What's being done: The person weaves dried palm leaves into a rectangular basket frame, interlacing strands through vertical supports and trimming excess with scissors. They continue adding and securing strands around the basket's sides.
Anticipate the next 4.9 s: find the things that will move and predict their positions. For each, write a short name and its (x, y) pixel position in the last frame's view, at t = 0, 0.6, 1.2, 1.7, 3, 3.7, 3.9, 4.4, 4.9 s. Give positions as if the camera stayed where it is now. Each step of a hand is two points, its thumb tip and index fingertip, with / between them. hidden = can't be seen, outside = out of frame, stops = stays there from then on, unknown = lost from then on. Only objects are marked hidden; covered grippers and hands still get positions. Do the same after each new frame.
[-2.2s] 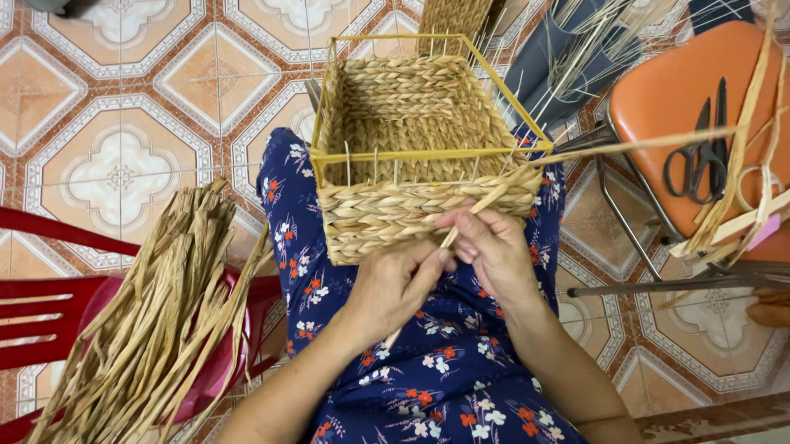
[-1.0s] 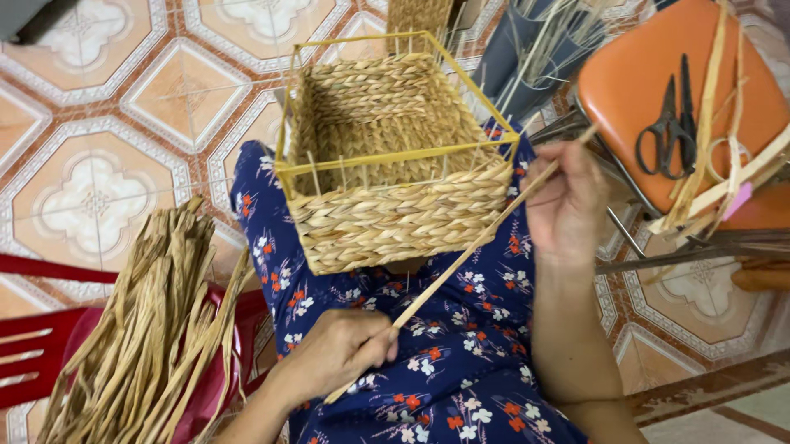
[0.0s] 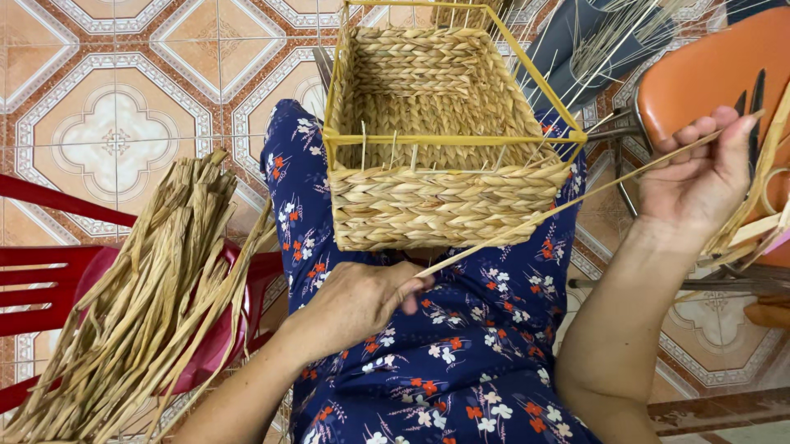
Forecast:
dried palm leaf strand: (555, 210) (470, 234) (446, 271) (465, 265) (442, 249) (461, 261) (522, 288) (643, 289) (480, 194)
black scissors: (738, 109) (738, 109) (773, 127) (501, 271) (755, 154) (709, 159) stops
left hand: (418, 284)/(419, 286) (361, 271)/(370, 246) (360, 233)/(357, 225) (428, 231)/(424, 225) (341, 202)/(344, 192) (355, 292)/(364, 281) (408, 349)/(416, 350) (398, 258)/(409, 236) (404, 176)/(407, 142)
right hand: (752, 127)/(723, 130) (736, 142)/(731, 137) (724, 142)/(758, 119) (493, 318)/(516, 241) (735, 149)/(751, 140) (582, 315)/(526, 276) (632, 220)/(594, 214) (679, 217)/(659, 231) (492, 203)/(503, 210)

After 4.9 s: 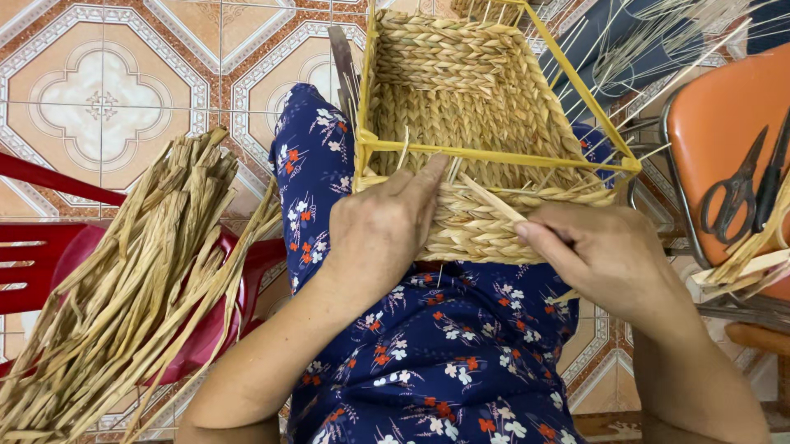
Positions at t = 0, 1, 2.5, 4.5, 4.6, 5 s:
woven rectangular basket with yellow frame: (479, 142) (473, 140) (466, 134) (470, 133) (469, 134) (462, 135)
dried palm leaf strand: (509, 213) (456, 188) (588, 121) (525, 75) (518, 93) (479, 75)
left hand: (434, 190)/(442, 155) (419, 193)/(404, 192) (440, 187)/(447, 171) (437, 197)/(445, 183) (435, 201)/(442, 183) (420, 231)/(443, 193)
right hand: (523, 226)/(531, 232) (462, 197)/(476, 202) (721, 71)/(709, 36) unknown

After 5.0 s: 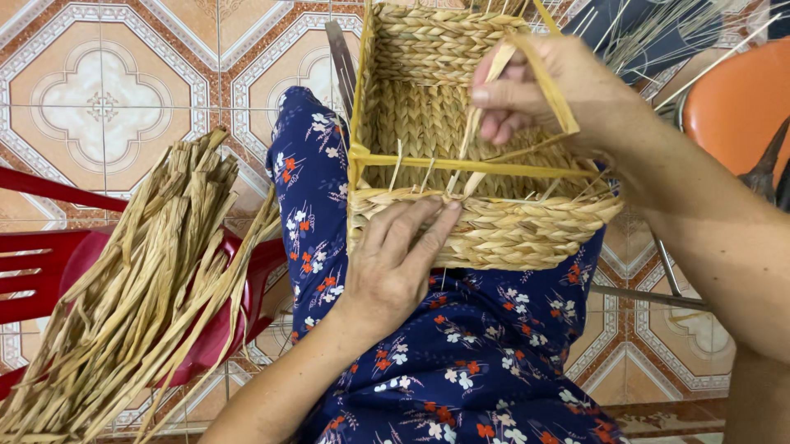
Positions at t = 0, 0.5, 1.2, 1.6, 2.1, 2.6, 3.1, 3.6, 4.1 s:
dried palm leaf strand: (494, 74) (490, 87) (471, 120) (456, 211) (413, 269) (433, 229) (432, 290) (543, 335) (612, 85)
left hand: (431, 241)/(456, 204) (436, 235)/(456, 200) (466, 232)/(438, 212) (431, 290)/(415, 290) (359, 359)/(354, 340) (426, 243)/(443, 249) (433, 313)/(430, 305) (449, 214)/(465, 191) (457, 190)/(450, 184)
right hand: (474, 98)/(475, 101) (468, 121)/(473, 120) (461, 162)/(456, 158) (535, 243)/(532, 216) (474, 191)/(476, 177) (475, 188)/(481, 179) (470, 213)/(473, 191) (546, 272)/(536, 264) (758, 4)/(714, 11)

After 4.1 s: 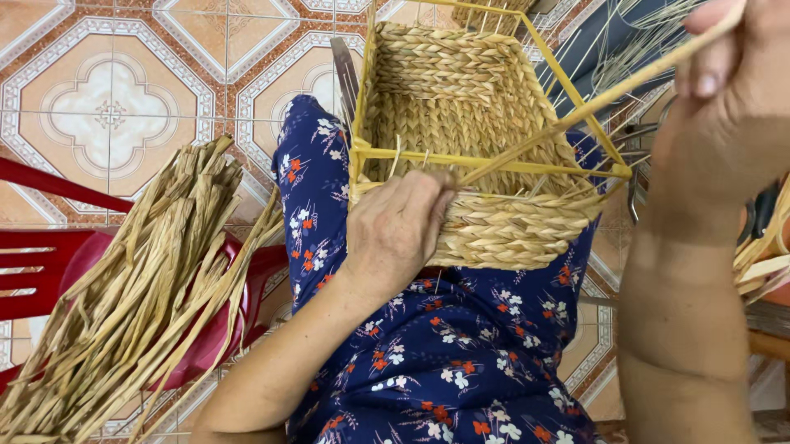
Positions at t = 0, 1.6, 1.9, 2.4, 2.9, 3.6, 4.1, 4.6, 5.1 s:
dried palm leaf strand: (599, 101) (529, 96) (495, 84) (468, 98) (475, 110) (452, 283) (452, 323) (600, 216) (521, 90)
left hand: (454, 194)/(447, 188) (446, 203)/(444, 194) (438, 226)/(453, 197) (445, 222)/(457, 199) (445, 213)/(449, 191) (430, 221)/(449, 184) (436, 231)/(451, 186) (445, 213)/(459, 189) (454, 187)/(445, 182)
right hand: (726, 32)/(688, 37) (577, 16)/(567, 23) (486, 120)/(478, 122) (459, 134)/(454, 137) (518, 134)/(515, 121) (480, 324)/(473, 323) (452, 263)/(438, 251) (601, 205)/(578, 201) (658, 4)/(644, 33)

